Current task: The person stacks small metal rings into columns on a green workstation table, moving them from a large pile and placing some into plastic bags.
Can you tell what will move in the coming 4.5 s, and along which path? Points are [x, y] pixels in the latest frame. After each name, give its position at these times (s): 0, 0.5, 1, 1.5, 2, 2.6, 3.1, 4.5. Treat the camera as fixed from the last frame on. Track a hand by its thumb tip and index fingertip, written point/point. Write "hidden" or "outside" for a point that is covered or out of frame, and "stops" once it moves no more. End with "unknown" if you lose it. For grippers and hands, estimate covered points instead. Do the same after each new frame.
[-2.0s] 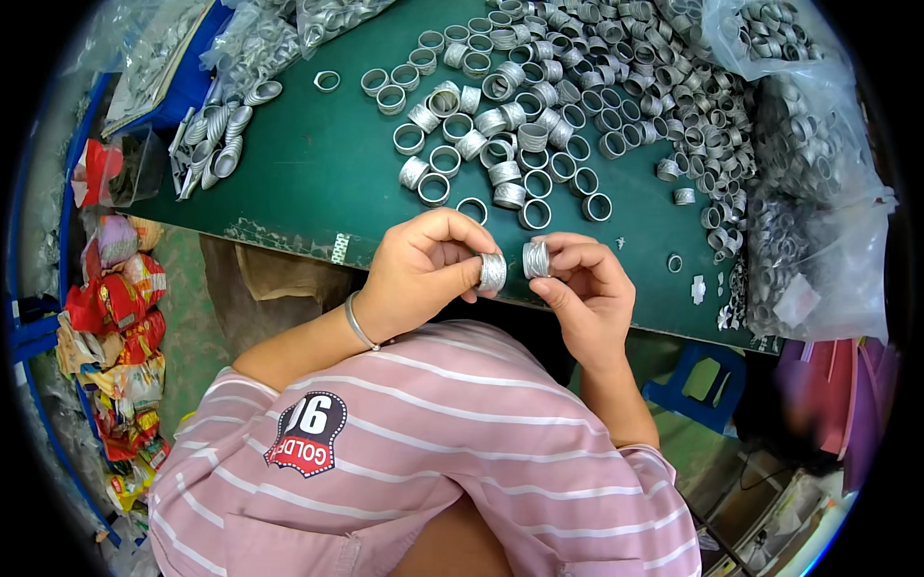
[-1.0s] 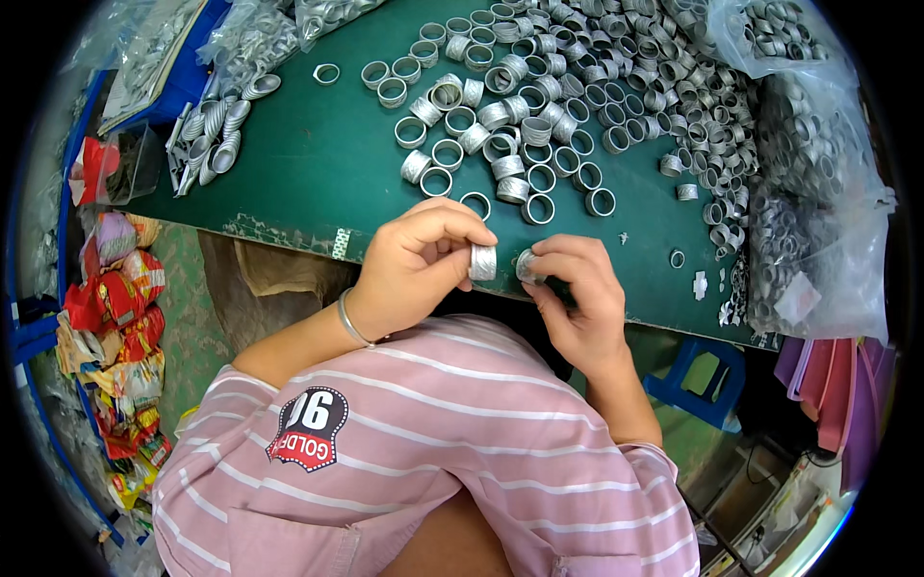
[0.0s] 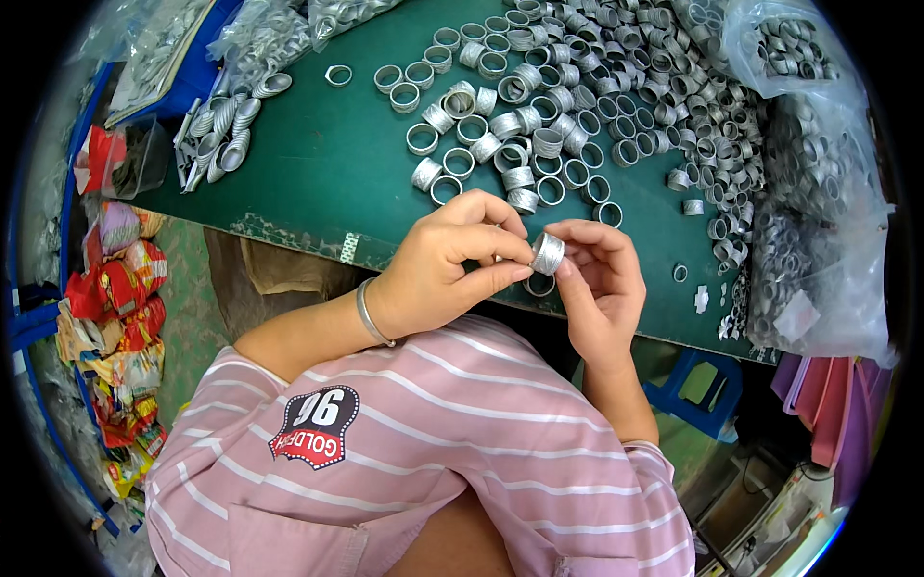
silver patterned metal ring: [506, 252] [520, 265] [446, 185] [474, 223] [474, 236] hidden hidden hidden
silver patterned metal ring: [547, 254] [548, 263] [522, 240] [496, 217] [496, 225] hidden hidden hidden
silver patterned metal ring: [523, 201] [523, 201] [535, 207] [542, 224] [545, 234] hidden hidden hidden
silver patterned metal ring: [608, 215] [608, 215] [608, 215] [608, 215] [608, 215] [608, 215] [608, 215] [559, 260]
left hand: [517, 277]/[528, 262] [529, 278]/[534, 232] [485, 186]/[483, 167] [529, 247]/[534, 190] [529, 261]/[530, 211] [517, 208]/[521, 152] [487, 211]/[497, 178] [542, 284]/[556, 238]
right hand: [560, 259]/[572, 226] [545, 276]/[571, 255] [548, 207]/[550, 190] [576, 220]/[582, 196] [546, 258]/[583, 226] [687, 104]/[667, 87] unknown

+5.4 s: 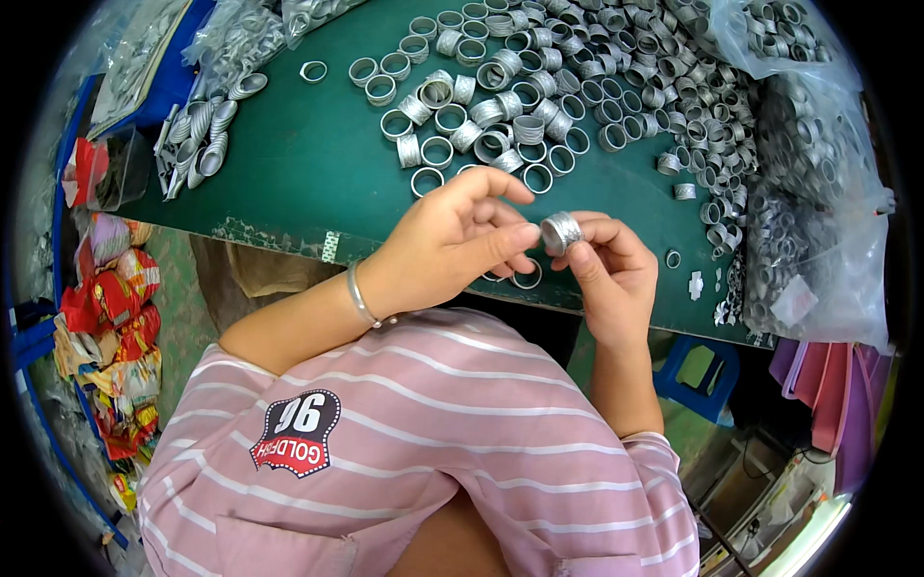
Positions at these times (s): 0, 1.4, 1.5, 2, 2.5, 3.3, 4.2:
silver patterned metal ring: [559, 234] hidden hidden hidden [456, 261] stops
silver patterned metal ring: [537, 179] [521, 227] [525, 231] [508, 220] [490, 210] [476, 192] [458, 168]
silver patterned metal ring: [560, 160] [560, 160] [560, 160] [560, 160] [561, 177] [561, 190] [525, 146]
left hand: [523, 235]/[529, 209] [513, 250]/[512, 198] [509, 249]/[514, 199] [503, 203]/[518, 198] [488, 172]/[508, 185] [522, 191]/[526, 179] [507, 177]/[507, 158]
right hand: [566, 247]/[565, 235] [547, 237]/[552, 208] [539, 243]/[554, 204] [531, 250]/[530, 244] [567, 193]/[568, 187] [559, 222]/[581, 167] [536, 181]/[538, 159]

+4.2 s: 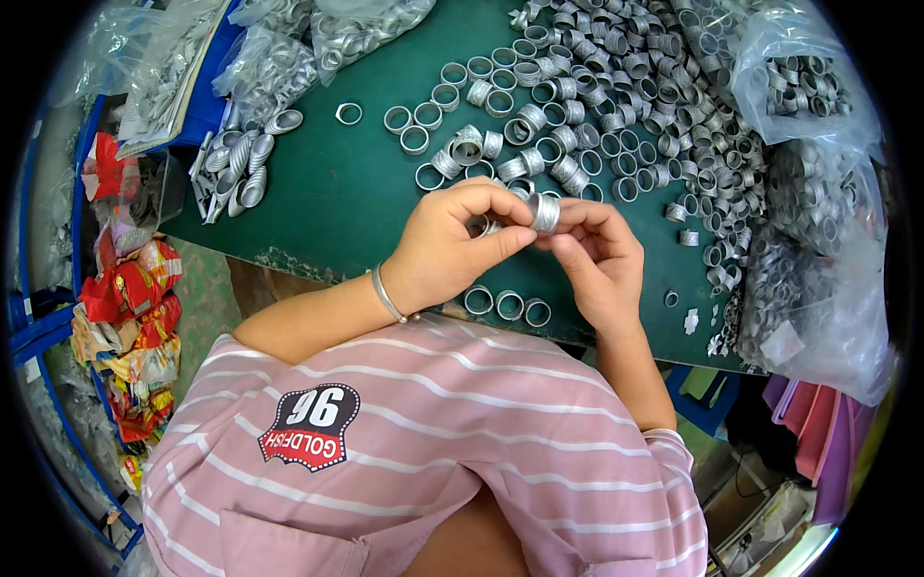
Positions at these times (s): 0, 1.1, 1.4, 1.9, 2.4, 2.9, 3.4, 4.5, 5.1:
silver patterned metal ring: [485, 226] [461, 228] [466, 230] [475, 235] [452, 245] [481, 272] [476, 268] hidden hidden
silver patterned metal ring: [544, 212] [531, 285] stops
silver patterned metal ring: hidden [549, 203] [548, 220] [545, 234] [477, 219] [490, 229] [481, 223] [480, 229] hidden
silver patterned metal ring: hidden [526, 218] [526, 218] [526, 218] [524, 217] [542, 232] [540, 237] [525, 223] [529, 227]
left hand: [527, 238]/[528, 219] [507, 234]/[500, 226] [507, 241]/[505, 235] [517, 248]/[525, 220] [468, 198]/[488, 194] [514, 233]/[517, 236] [512, 228]/[513, 234] [509, 238]/[513, 223] [510, 250]/[514, 238]
right hand: [551, 240]/[555, 221] [557, 242]/[557, 228] [549, 242]/[553, 233] [548, 253]/[573, 225] [534, 232]/[540, 213] [547, 253]/[577, 207] [546, 258]/[554, 222] [534, 239]/[540, 200] [539, 240]/[547, 193]

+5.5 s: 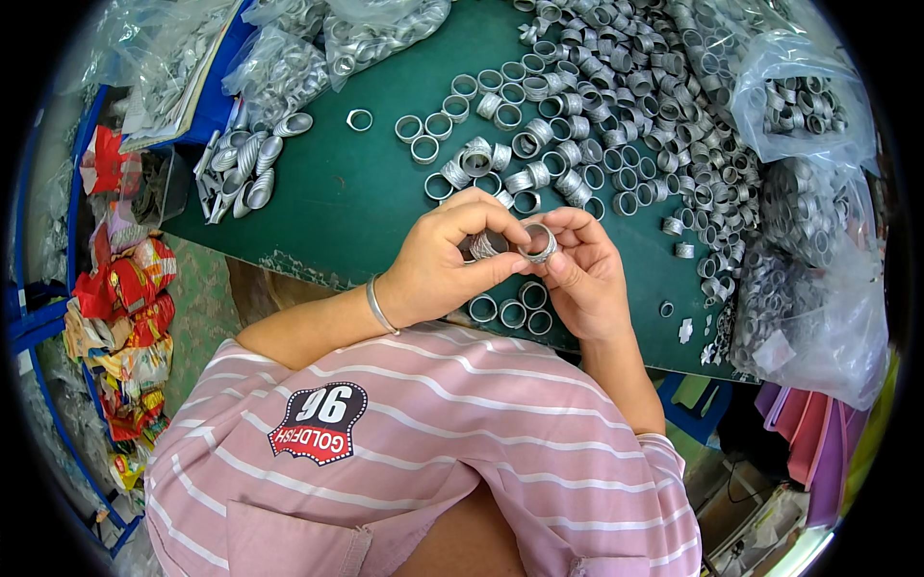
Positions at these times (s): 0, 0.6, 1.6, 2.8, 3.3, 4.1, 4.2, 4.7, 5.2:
silver patterned metal ring: [537, 242] [482, 221] [488, 239] hidden hidden hidden hidden hidden hidden
silver patterned metal ring: hidden [503, 243] [536, 234] hidden hidden hidden hidden hidden hidden
silver patterned metal ring: hidden hidden hidden hidden [650, 206] [598, 214] [597, 221] [564, 253] [528, 251]
left hand: [519, 262]/[522, 241] [476, 199]/[502, 203] [513, 250]/[516, 224] [536, 258]/[538, 211] [511, 220]/[514, 212] [493, 251]/[506, 201] [502, 244]/[510, 196] [552, 267]/[559, 235] [512, 250]/[525, 222]
right hand: [554, 253]/[548, 217] [523, 247]/[525, 226] [532, 258]/[565, 210] [579, 203]/[529, 193] [845, 106]/[837, 98] [593, 230]/[603, 222] [591, 231]/[599, 227] [569, 271]/[593, 244] [547, 267]/[546, 257]

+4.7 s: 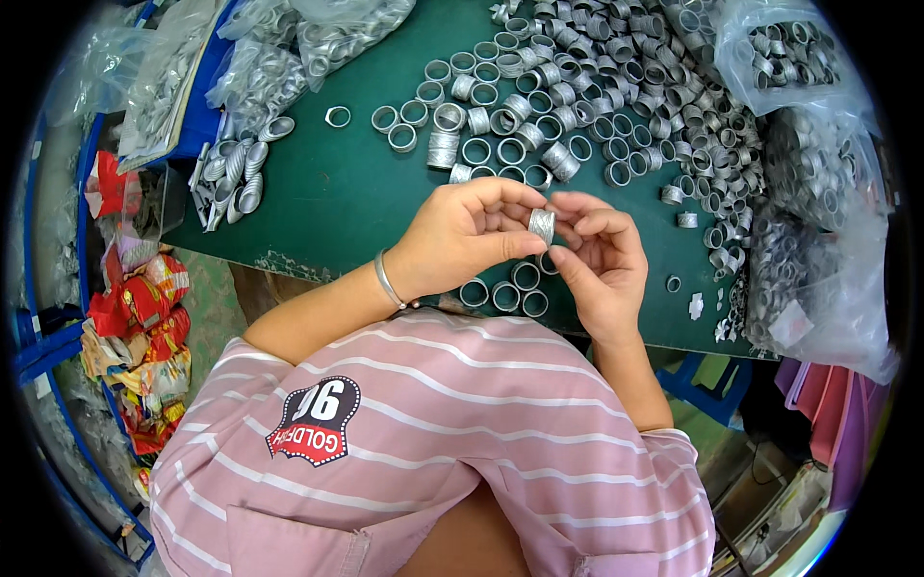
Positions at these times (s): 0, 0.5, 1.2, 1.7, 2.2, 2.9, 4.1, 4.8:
silver patterned metal ring: [541, 225] [503, 227] [442, 231] [442, 220] [447, 234] [433, 215] [417, 257] [395, 239]
silver patterned metal ring: hidden hidden [508, 230] [517, 225] [477, 249] hidden hidden hidden
silver patterned metal ring: hidden hidden hidden hidden hidden [510, 212] [434, 215] [401, 197]
silver patterned metal ring: hidden hidden hidden hidden hidden hidden [496, 194] [489, 269]
left hand: [537, 243]/[544, 210] [495, 230]/[507, 200] [493, 234]/[491, 232] [485, 232]/[480, 208] [484, 234]/[495, 219] [489, 220]/[494, 217] [453, 208]/[459, 209] [422, 184]/[427, 191]
right hand: [558, 247]/[580, 217] [535, 245]/[530, 233] [519, 247]/[523, 226] [518, 252]/[549, 203] [502, 247]/[505, 230] [509, 236]/[516, 224] [500, 216]/[509, 205] [497, 250]/[483, 231]

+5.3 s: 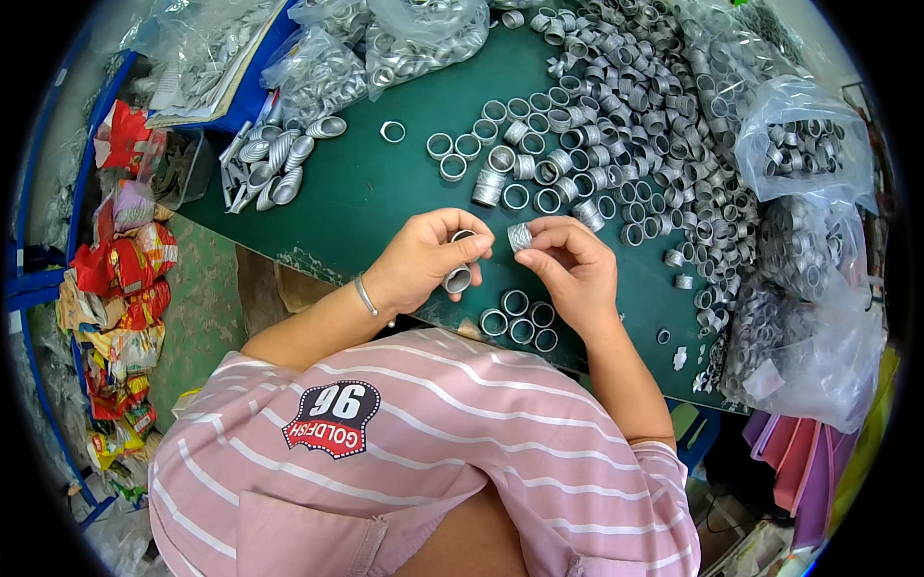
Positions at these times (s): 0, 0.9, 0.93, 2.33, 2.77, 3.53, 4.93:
silver patterned metal ring: [456, 280] [462, 282] [463, 282] [469, 305] [456, 283] hidden hidden
silver patterned metal ring: [520, 237] [500, 262] [500, 261] [501, 295] [485, 266] hidden hidden
silver patterned metal ring: [565, 226] [562, 225] [562, 225] [514, 267] [479, 233] hidden hidden
silver patterned metal ring: hidden hidden hidden [514, 196] [530, 223] [530, 248] hidden
left hand: [486, 236]/[487, 242] [499, 249]/[512, 249] [499, 249]/[510, 248] [508, 271]/[521, 266] [479, 232]/[492, 233] [507, 263]/[506, 251] [498, 247]/[515, 221]
right hand: [519, 257]/[528, 246] [563, 234]/[561, 221] [569, 222]/[570, 208] [555, 245]/[548, 231] [527, 239]/[538, 235] [530, 269]/[541, 231] [811, 89]/[824, 98]

